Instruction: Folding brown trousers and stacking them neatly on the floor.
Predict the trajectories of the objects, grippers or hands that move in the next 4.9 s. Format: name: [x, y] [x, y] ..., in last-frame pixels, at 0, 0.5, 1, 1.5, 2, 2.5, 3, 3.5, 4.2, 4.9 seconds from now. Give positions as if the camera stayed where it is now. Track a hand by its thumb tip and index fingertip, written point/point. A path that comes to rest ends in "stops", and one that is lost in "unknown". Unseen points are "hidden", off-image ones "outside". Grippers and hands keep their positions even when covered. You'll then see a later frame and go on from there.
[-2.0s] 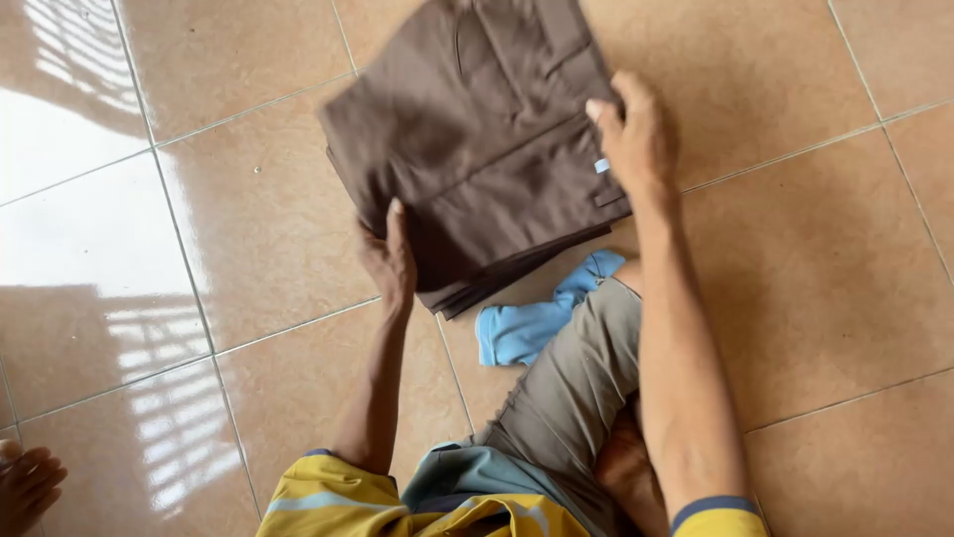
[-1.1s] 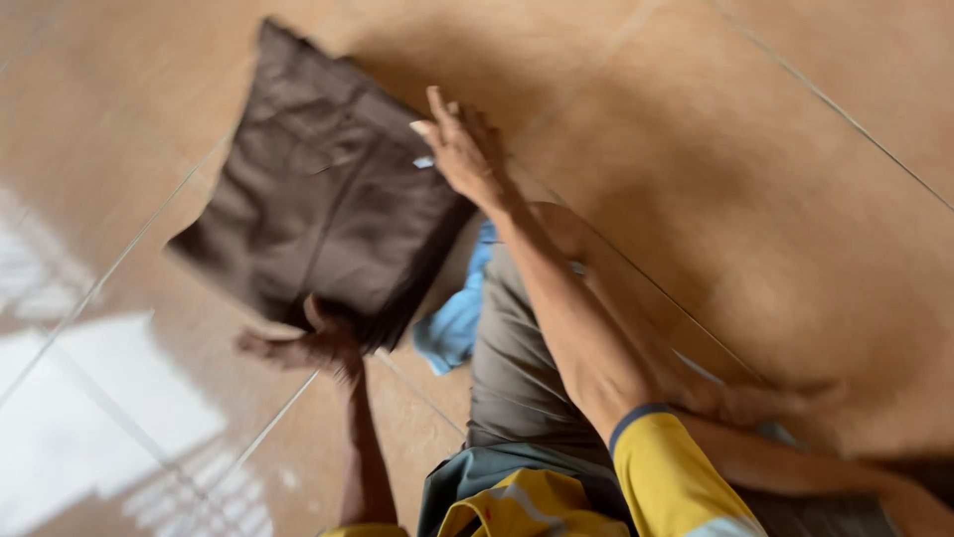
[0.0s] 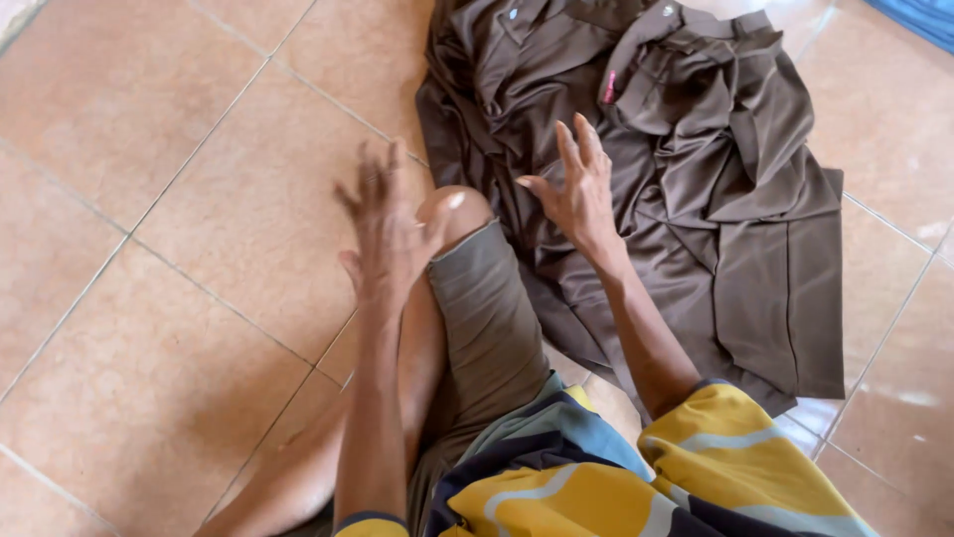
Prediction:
brown trousers: [552, 157] [552, 157] [570, 151] [586, 172] [579, 168] [398, 158] [340, 268] [319, 266] [182, 400] [244, 390]
left hand: [457, 196]/[393, 137] [552, 168]/[537, 108] [567, 151]/[515, 112] [551, 166]/[538, 131] [556, 213]/[563, 185] [312, 276]/[284, 269] [285, 381]/[263, 392] [258, 369]/[240, 376] [177, 492]/outside [265, 423]/[277, 394]
right hand: [517, 184]/[559, 126] [550, 188]/[586, 108] [546, 182]/[548, 164] [546, 236]/[547, 213] [558, 183]/[592, 138] [356, 152]/[352, 134] [334, 320]/[251, 289] [345, 248]/[352, 220] [252, 462]/[221, 415] [318, 469]/[334, 451]

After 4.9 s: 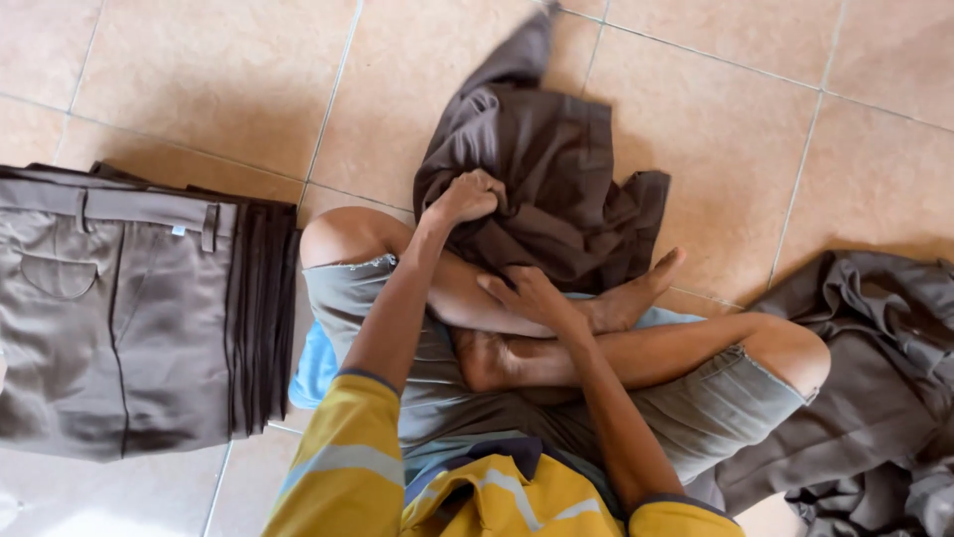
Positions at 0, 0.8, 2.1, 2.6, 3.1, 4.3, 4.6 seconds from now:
brown trousers: [537, 179] [602, 166] [544, 164] [569, 185] [564, 193] [605, 185] [578, 184]
left hand: [486, 200]/[510, 197] [526, 178]/[554, 151] [547, 226]/[522, 205] [545, 307]/[526, 276] [555, 210]/[540, 160] [601, 279]/[613, 253] [533, 195]/[533, 192]
right hand: [493, 280]/[502, 282] [619, 166]/[666, 143] [626, 225]/[617, 244] [627, 273]/[645, 250] [613, 274]/[593, 257] [616, 279]/[608, 266] [631, 254]/[642, 232]

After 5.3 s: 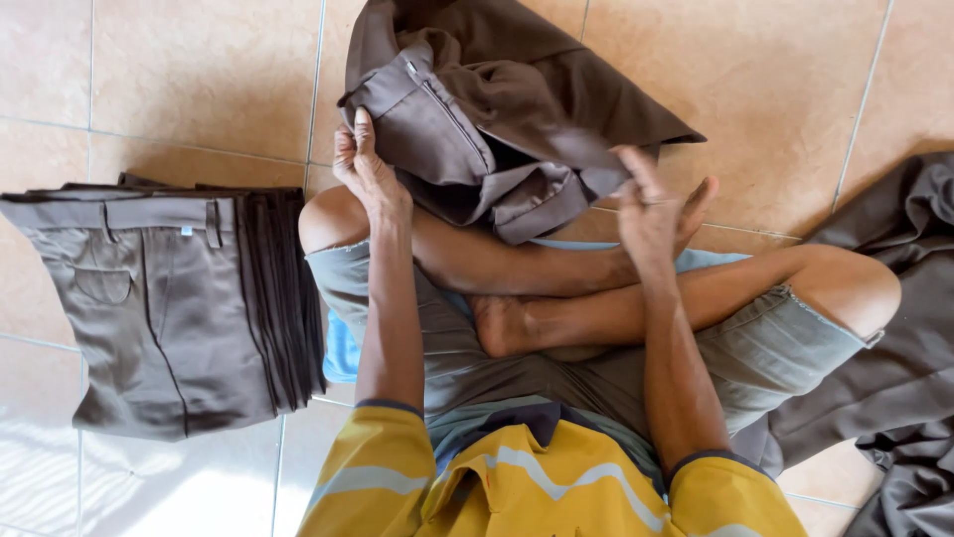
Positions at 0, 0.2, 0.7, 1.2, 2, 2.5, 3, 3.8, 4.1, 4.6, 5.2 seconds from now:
brown trousers: [492, 112] [526, 109] [521, 96] [526, 99] [536, 97] [516, 95] [514, 111] [569, 59] [548, 69] [573, 58] [579, 69]
left hand: [358, 117]/[361, 150] [403, 82]/[408, 78] [442, 68]/[451, 73] [614, 134]/[630, 119] [647, 105]/[663, 81] [618, 134]/[628, 88] [667, 188]/[668, 157] [376, 65]/[358, 68] [348, 111]/[331, 121] [358, 109]/[344, 119] [340, 114]/[345, 115]
right hand: [631, 188]/[620, 151] [721, 151]/[761, 93] [617, 208]/[666, 212] [683, 148]/[682, 142] [674, 163]/[658, 152] [638, 104]/[641, 95] [448, 194]/[446, 114] [606, 198]/[608, 156] [645, 163]/[638, 160] [680, 147]/[704, 114] [716, 149]/[722, 135]

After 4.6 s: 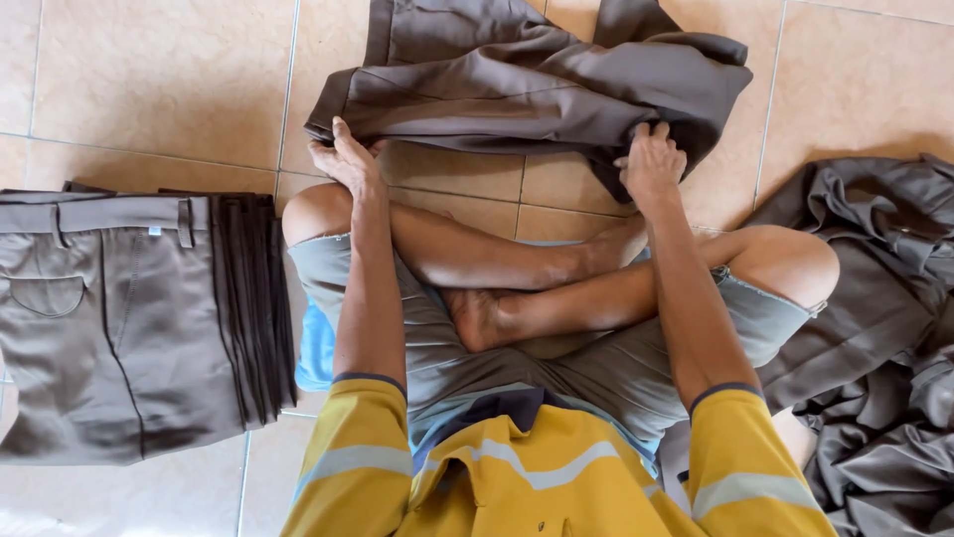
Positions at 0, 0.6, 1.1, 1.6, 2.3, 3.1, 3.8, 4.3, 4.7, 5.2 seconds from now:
brown trousers: [537, 82] [545, 89] [522, 84] [516, 79] [532, 88] [548, 90] [544, 77] [532, 94] stops
left hand: [333, 116]/[315, 127] [321, 115]/[324, 118] [298, 108]/[307, 112] [300, 106]/[304, 110] [308, 114]/[310, 117] [324, 116]/[327, 120] [324, 115]/[323, 118] [325, 118]/[327, 121] [320, 127]/[309, 136] [323, 123]/[322, 126]
right hand: [628, 165]/[646, 138] [659, 167]/[662, 156] [653, 129]/[663, 115] [670, 76]/[686, 49] [678, 118]/[700, 131] [689, 132]/[702, 126] [637, 121]/[631, 71] [638, 188]/[649, 162] [637, 137]/[634, 119] [640, 143]/[638, 124]

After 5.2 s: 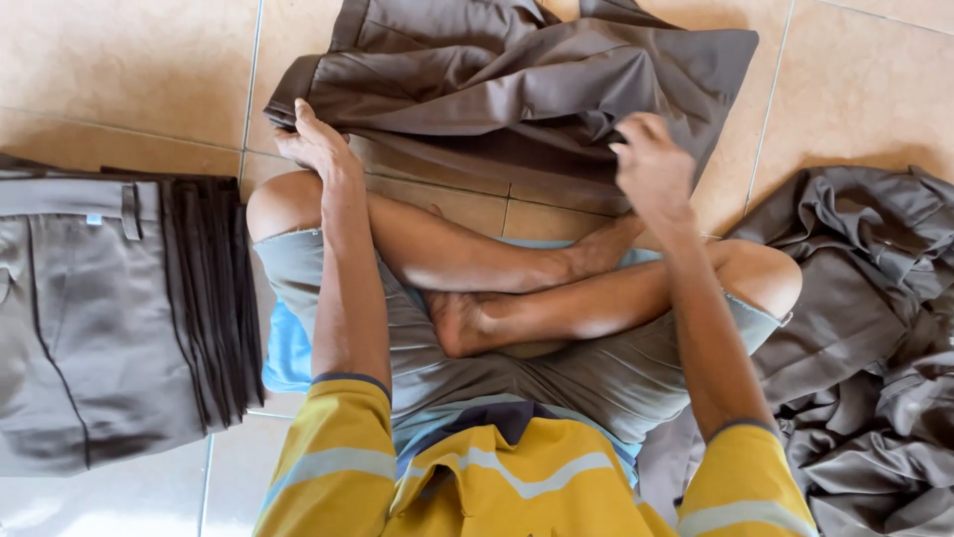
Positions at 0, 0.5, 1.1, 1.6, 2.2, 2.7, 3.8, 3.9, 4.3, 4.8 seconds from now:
brown trousers: [522, 92] [516, 91] [498, 90] [508, 88] [515, 88] [534, 90] outside outside [488, 105] [434, 70]
left hand: [294, 105]/[292, 108] [301, 105]/[284, 114] [292, 97]/[293, 100] [283, 96]/[279, 99] [285, 93]/[283, 93] [520, 128]/[479, 70] outside outside [327, 149]/[329, 137] [371, 156]/[370, 112]
right hand: [623, 146]/[622, 127] [592, 127]/[600, 104] [630, 169]/[620, 168] [575, 175]/[571, 168] [604, 174]/[599, 167] [622, 134]/[618, 128] [788, 28]/outside [792, 63]/[799, 10] [590, 200]/[595, 188] [611, 160]/[613, 157]

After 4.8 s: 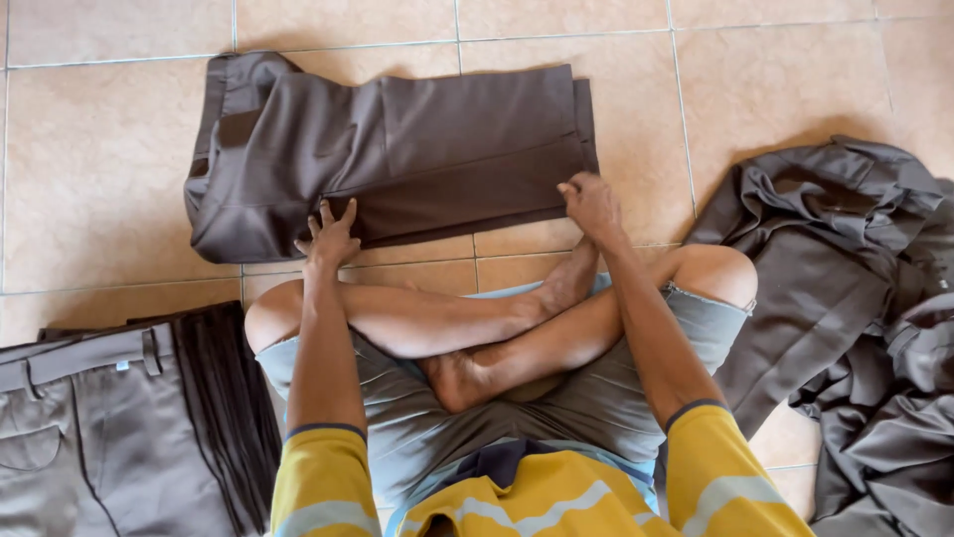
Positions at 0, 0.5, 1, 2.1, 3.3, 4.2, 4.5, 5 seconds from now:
brown trousers: [395, 157] [408, 164] [433, 172] [415, 171] [398, 182] [427, 179] [409, 175] [406, 187]
left hand: [361, 238]/[353, 202] [410, 247]/[404, 219] [429, 238]/[403, 201] [432, 237]/[391, 194] [425, 234]/[393, 205] [435, 244]/[419, 207] [435, 246]/[418, 208] [431, 252]/[425, 215]
right hand: [565, 192]/[569, 188] [602, 175]/[610, 174] [620, 184]/[636, 187] [612, 194]/[625, 162] [573, 186]/[586, 183] [619, 148]/[618, 135] [472, 170]/[466, 161] [582, 188]/[604, 173]

